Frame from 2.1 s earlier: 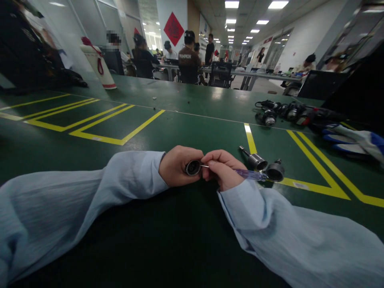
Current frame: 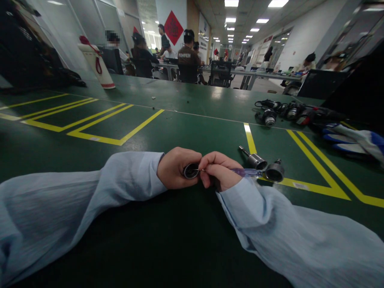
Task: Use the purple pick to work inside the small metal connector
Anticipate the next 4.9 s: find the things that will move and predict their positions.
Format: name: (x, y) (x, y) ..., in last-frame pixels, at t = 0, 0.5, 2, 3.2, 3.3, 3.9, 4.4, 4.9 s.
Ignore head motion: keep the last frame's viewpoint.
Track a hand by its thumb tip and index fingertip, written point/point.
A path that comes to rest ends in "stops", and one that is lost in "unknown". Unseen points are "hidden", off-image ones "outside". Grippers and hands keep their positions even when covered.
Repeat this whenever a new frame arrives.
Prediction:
purple-handled pick: (233, 171) (235, 170) (219, 175) (220, 173) (221, 177) (217, 179) (222, 178) (220, 177)
small metal connector: (191, 170) (191, 171) (179, 178) (180, 179) (180, 178) (180, 181) (177, 178) (176, 176)
left hand: (199, 178)/(198, 177) (199, 178)/(197, 176) (186, 186)/(185, 189) (187, 186)/(188, 187) (187, 184)/(188, 185) (190, 188)/(189, 189) (192, 185)/(189, 185) (191, 184)/(186, 185)
right hand: (204, 169)/(200, 170) (206, 168)/(202, 168) (179, 161)/(183, 179) (192, 154)/(194, 178) (194, 153)/(195, 178) (186, 157)/(191, 182) (194, 154)/(195, 178) (194, 154)/(194, 180)

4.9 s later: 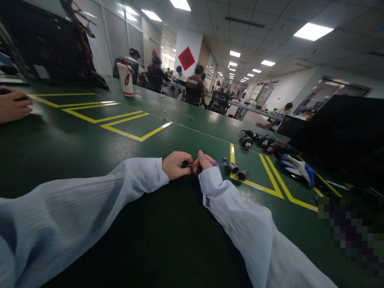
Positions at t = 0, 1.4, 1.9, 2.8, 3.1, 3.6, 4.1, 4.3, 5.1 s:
purple-handled pick: (211, 164) (213, 161) (210, 162) (214, 211) (214, 268) (219, 274) (230, 253) (236, 248) (238, 252)
small metal connector: (184, 164) (158, 214) (156, 220) (158, 217) (158, 219) (154, 224) (152, 215) (148, 196) (160, 206)
left hand: (192, 170)/(189, 170) (182, 262)/(171, 270) (184, 265)/(169, 279) (184, 268)/(172, 279) (185, 266)/(176, 280) (187, 255)/(175, 277) outside/(174, 275) (181, 223)/(174, 235) (180, 287)/(178, 260)
right hand: (200, 149)/(196, 165) (208, 148)/(209, 161) (204, 148)/(205, 161) (195, 185)/(193, 207) (188, 229)/(186, 242) (188, 244)/(188, 253) (200, 223)/(204, 235) (214, 219)/(209, 232) (221, 218)/(212, 255)

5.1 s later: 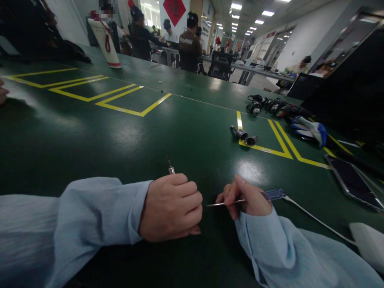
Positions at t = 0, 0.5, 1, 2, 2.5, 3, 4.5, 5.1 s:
purple-handled pick: (252, 198) (252, 201) (240, 224) (253, 209) (246, 199) (246, 198) (247, 207) (240, 207)
small metal connector: (172, 171) (169, 160) (188, 176) (185, 161) (194, 171) stops
left hand: (201, 227)/(196, 210) (199, 191)/(195, 192) (187, 179)/(199, 174) (189, 171)/(195, 155) (197, 193)/(206, 162) (199, 189)/(207, 169) (199, 184)/(206, 165) (201, 185)/(208, 168)
right hand: (234, 174)/(228, 203) (234, 175)/(229, 205) (217, 204)/(213, 250) (234, 178)/(224, 201) (229, 172)/(220, 193) (227, 171)/(219, 193) (234, 180)/(218, 198) (220, 178)/(213, 204)

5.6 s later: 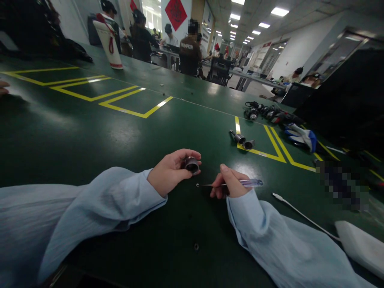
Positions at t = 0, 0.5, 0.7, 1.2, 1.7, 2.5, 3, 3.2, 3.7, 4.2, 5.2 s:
purple-handled pick: (235, 184) (221, 199) (220, 203) (217, 208) (236, 196) (233, 209) (236, 218) (234, 232) (239, 212) (236, 198) (236, 199)
small metal connector: (192, 164) (192, 166) (192, 167) (192, 170) (192, 170) (192, 171) (192, 170) (192, 171) (191, 172) (195, 181) (196, 181)
left hand: (196, 175)/(201, 157) (196, 174)/(204, 157) (197, 172)/(204, 159) (195, 172)/(204, 162) (196, 176)/(204, 164) (196, 176)/(204, 164) (197, 177)/(204, 165) (196, 177)/(204, 165) (197, 179)/(205, 167) (198, 192)/(209, 177) (196, 194)/(209, 176)
right hand: (218, 162)/(216, 184) (206, 184)/(201, 191) (204, 186)/(201, 193) (200, 188)/(199, 197) (213, 180)/(217, 208) (207, 193)/(212, 223) (208, 203)/(215, 236) (203, 220)/(219, 248) (214, 192)/(216, 222) (214, 180)/(216, 206) (212, 180)/(215, 208)

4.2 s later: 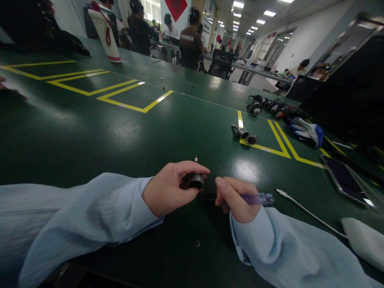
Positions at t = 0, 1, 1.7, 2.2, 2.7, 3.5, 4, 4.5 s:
purple-handled pick: (241, 199) (241, 201) (253, 195) (245, 190) (239, 204) (235, 217) (235, 218) (232, 223)
small metal connector: (196, 180) (197, 180) (196, 177) (196, 172) (197, 171) (200, 175) stops
left hand: (199, 192)/(211, 176) (197, 194)/(211, 174) (200, 190)/(210, 170) (198, 185)/(208, 162) (199, 182)/(203, 162) (200, 181)/(208, 166) (200, 180)/(211, 171) (200, 181)/(208, 171)
right hand: (216, 179)/(219, 207) (215, 179)/(218, 210) (225, 174)/(231, 203) (226, 169)/(228, 197) (219, 187)/(213, 200) (213, 197)/(211, 207) (212, 199)/(212, 210) (210, 203)/(209, 212)

